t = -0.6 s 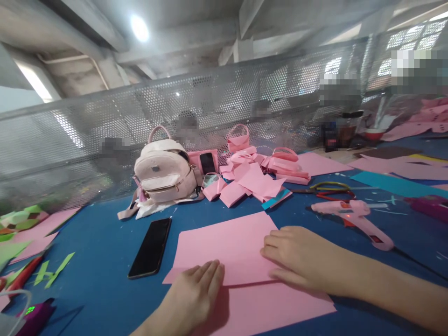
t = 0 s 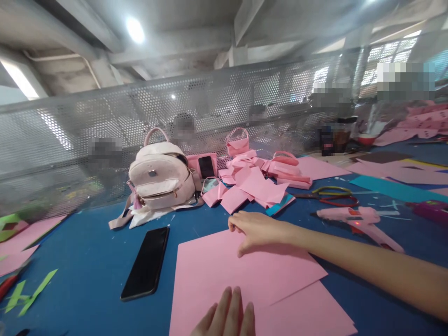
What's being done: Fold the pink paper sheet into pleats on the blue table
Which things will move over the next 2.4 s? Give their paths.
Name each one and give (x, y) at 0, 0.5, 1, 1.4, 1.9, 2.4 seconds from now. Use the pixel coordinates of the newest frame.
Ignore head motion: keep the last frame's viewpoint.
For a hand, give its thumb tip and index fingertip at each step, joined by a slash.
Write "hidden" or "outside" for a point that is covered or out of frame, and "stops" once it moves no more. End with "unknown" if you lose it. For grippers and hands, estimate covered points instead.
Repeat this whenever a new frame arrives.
pink paper sheet with creases: (242, 278) (240, 280) (235, 275) (237, 269) (233, 269) (237, 270)
right hand: (240, 257)/(234, 233) (230, 244)/(228, 231) (228, 240)/(224, 247) (249, 226)/(237, 221) (247, 241)/(226, 232) (245, 277)/(226, 249)

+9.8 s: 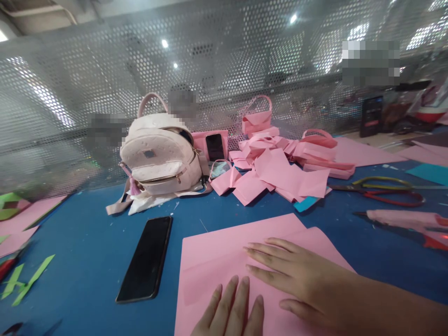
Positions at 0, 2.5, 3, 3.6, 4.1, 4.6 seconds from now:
pink paper sheet with creases: (262, 287) (258, 276) (258, 278) (255, 289) outside outside
right hand: (283, 301)/(248, 270) (279, 284)/(250, 275) (276, 284)/(251, 274) (274, 276)/(255, 275) (282, 281)/(257, 252) outside/(240, 335)

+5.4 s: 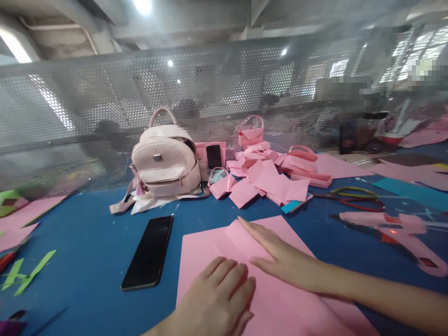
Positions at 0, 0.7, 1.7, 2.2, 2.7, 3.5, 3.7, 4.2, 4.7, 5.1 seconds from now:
pink paper sheet with creases: (262, 289) (249, 267) (248, 266) (248, 266) (249, 265) (252, 271) (253, 273) (259, 277) (261, 279) (265, 287)
left hand: (253, 310)/(256, 279) (241, 284)/(250, 259) (247, 297)/(243, 243) (247, 298)/(243, 243) (247, 296)/(246, 245) (252, 296)/(245, 244) (252, 297)/(244, 245) (256, 319)/(260, 261) (257, 318)/(261, 262) (257, 291)/(256, 258)

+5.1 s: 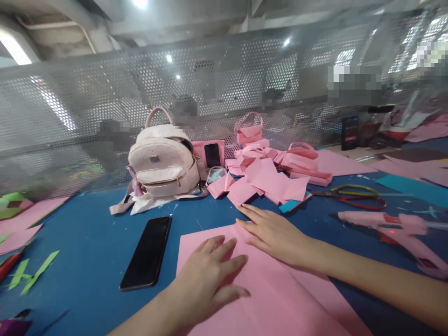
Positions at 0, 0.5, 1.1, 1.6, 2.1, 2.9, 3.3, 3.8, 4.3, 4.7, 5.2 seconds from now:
pink paper sheet with creases: (259, 289) (261, 297) (266, 298) (272, 311) (274, 314) (235, 280) (228, 263) (232, 263) (235, 263) (233, 260) (232, 254)
left hand: (249, 294)/(250, 260) (236, 244)/(227, 229) (232, 236)/(225, 227) (230, 241)/(223, 239) (237, 239)/(226, 247) (217, 257)/(223, 238) (216, 255)/(217, 230) (224, 267)/(233, 244) (221, 267)/(234, 247) stops
right hand: (248, 237)/(236, 223) (262, 276)/(248, 235) (272, 277)/(252, 240) (275, 286)/(253, 238) (275, 287)/(249, 231) (249, 286)/(232, 246) (252, 289)/(232, 247) (251, 278)/(235, 239) (250, 255)/(236, 230) (252, 249)/(237, 231) (255, 249)/(237, 230)

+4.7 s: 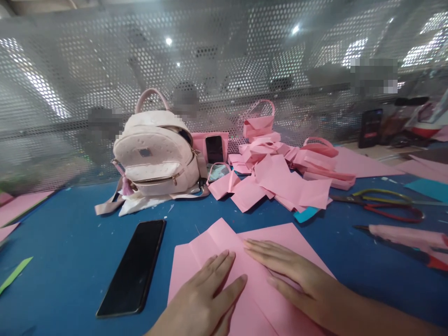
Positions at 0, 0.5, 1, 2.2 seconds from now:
pink paper sheet with creases: (242, 289) (240, 279) (243, 280) (245, 282)
left hand: (223, 295)/(245, 276) (227, 294)/(245, 272) (229, 294)/(236, 270) (227, 294)/(247, 283)
right hand: (268, 276)/(246, 248) (271, 277)/(246, 248) (269, 290)/(269, 297) (269, 276)/(262, 280)

